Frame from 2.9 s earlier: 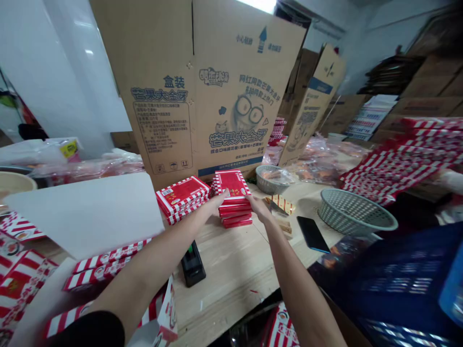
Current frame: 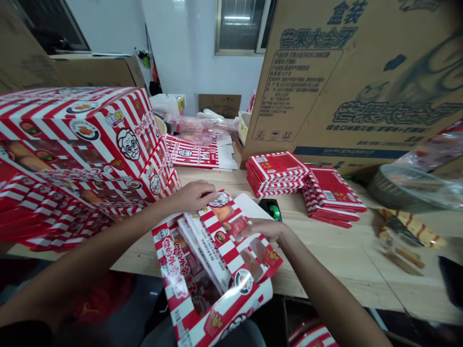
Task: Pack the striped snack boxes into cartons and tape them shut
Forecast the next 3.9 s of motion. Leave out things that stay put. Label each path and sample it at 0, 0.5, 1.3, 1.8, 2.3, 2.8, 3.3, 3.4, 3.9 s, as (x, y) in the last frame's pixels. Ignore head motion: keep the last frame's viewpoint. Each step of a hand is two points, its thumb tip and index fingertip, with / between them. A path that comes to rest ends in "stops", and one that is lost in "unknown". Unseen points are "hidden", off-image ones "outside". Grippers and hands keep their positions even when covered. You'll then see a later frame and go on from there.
red-and-white striped carton: (203, 280) (194, 262) (204, 260) (201, 264) (204, 273) (211, 271) (212, 270) (214, 271) (213, 275)
single striped snack box: (277, 164) (277, 164) (275, 165) (307, 169) (256, 232) (257, 224) (256, 231) (256, 231) (250, 230)
left hand: (218, 195)/(208, 202) (222, 204)/(210, 208) (222, 203)/(212, 207) (218, 197)/(201, 204) (217, 197)/(203, 205) (213, 196)/(207, 203) (212, 192)/(204, 200) stops
right hand: (238, 234)/(229, 229) (277, 190)/(268, 185) (272, 180)/(272, 165) (328, 166)/(321, 163) (253, 209)/(254, 193) (253, 201)/(252, 188) (250, 210)/(245, 195) (250, 209)/(244, 194) (238, 205)/(232, 190)

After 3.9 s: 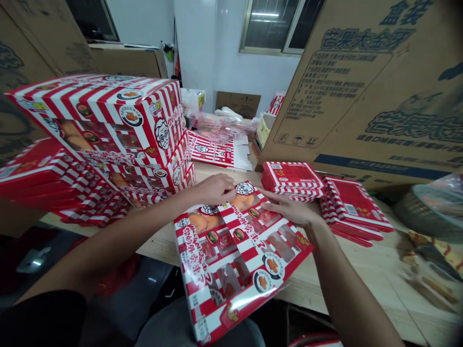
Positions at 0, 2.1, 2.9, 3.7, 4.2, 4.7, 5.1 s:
red-and-white striped carton: (223, 270) (231, 240) (244, 239) (243, 239) (240, 242) (235, 241) (233, 241)
right hand: (258, 205)/(250, 190) (282, 246)/(281, 218) (278, 231)/(278, 211) (281, 286)/(279, 251) (282, 303)/(276, 281) (280, 306)/(271, 287) (270, 314)/(260, 295)

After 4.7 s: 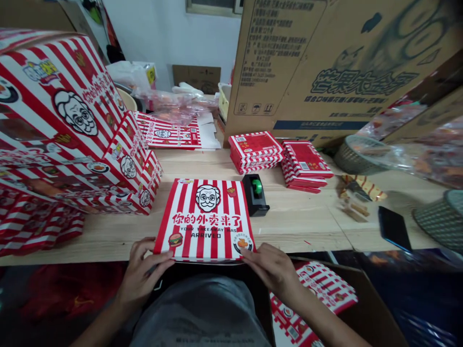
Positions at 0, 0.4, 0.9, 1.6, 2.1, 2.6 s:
red-and-white striped carton: (206, 220) (205, 221) (205, 212) (212, 186) (213, 188) (212, 184)
left hand: (167, 259)/(172, 255) (172, 251)/(170, 253) (189, 239)/(191, 237) (210, 208)/(211, 205) (210, 208)/(208, 206) (209, 210)/(215, 201)
right hand: (252, 263)/(242, 250) (243, 272)/(233, 260) (235, 256)/(229, 245) (268, 204)/(262, 208) (260, 215)/(255, 221) (217, 205)/(215, 221)

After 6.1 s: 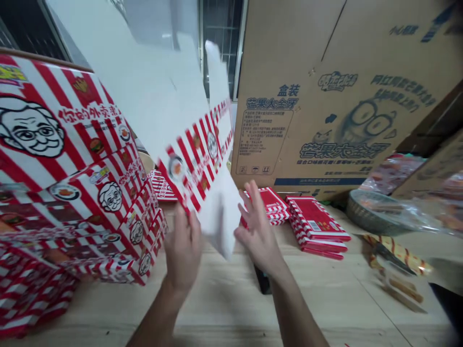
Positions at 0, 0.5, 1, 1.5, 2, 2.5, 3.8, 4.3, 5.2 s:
striped carton with white base: (199, 159) (193, 245) (191, 292) (188, 287) (192, 286) (194, 307) (201, 295) (198, 297) outside
right hand: (230, 230)/(250, 185) (234, 300)/(221, 285) outside/(193, 237) (202, 303)/(221, 245) (287, 269)/(280, 244) (198, 301)/(200, 266) (222, 257)/(235, 220) (234, 254)/(228, 266) (195, 328)/(177, 275)

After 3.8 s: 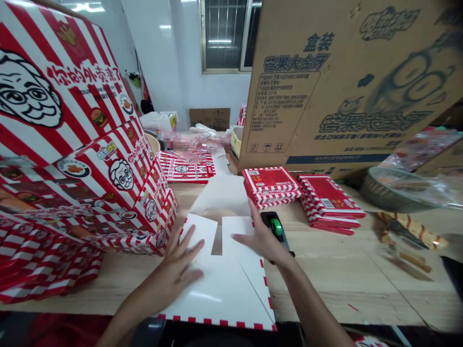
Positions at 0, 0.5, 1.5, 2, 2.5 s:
striped carton with white base: (217, 265) (215, 266) (227, 318) (246, 328) (236, 298)
left hand: (193, 262)/(202, 237) (193, 239)/(211, 234) (198, 260)/(193, 225) unknown
right hand: (236, 232)/(247, 198) (248, 230)/(242, 241) (213, 292)/(193, 248) (252, 253)/(255, 225) (341, 307)/(319, 271)

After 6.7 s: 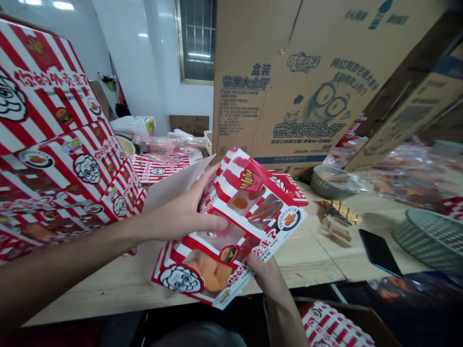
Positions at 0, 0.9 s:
bunch of striped snack boxes: (231, 229) (173, 226)
left hand: (228, 221)/(221, 161) (178, 236)/(194, 210)
right hand: (253, 250)/(236, 227) (215, 242)/(209, 231)

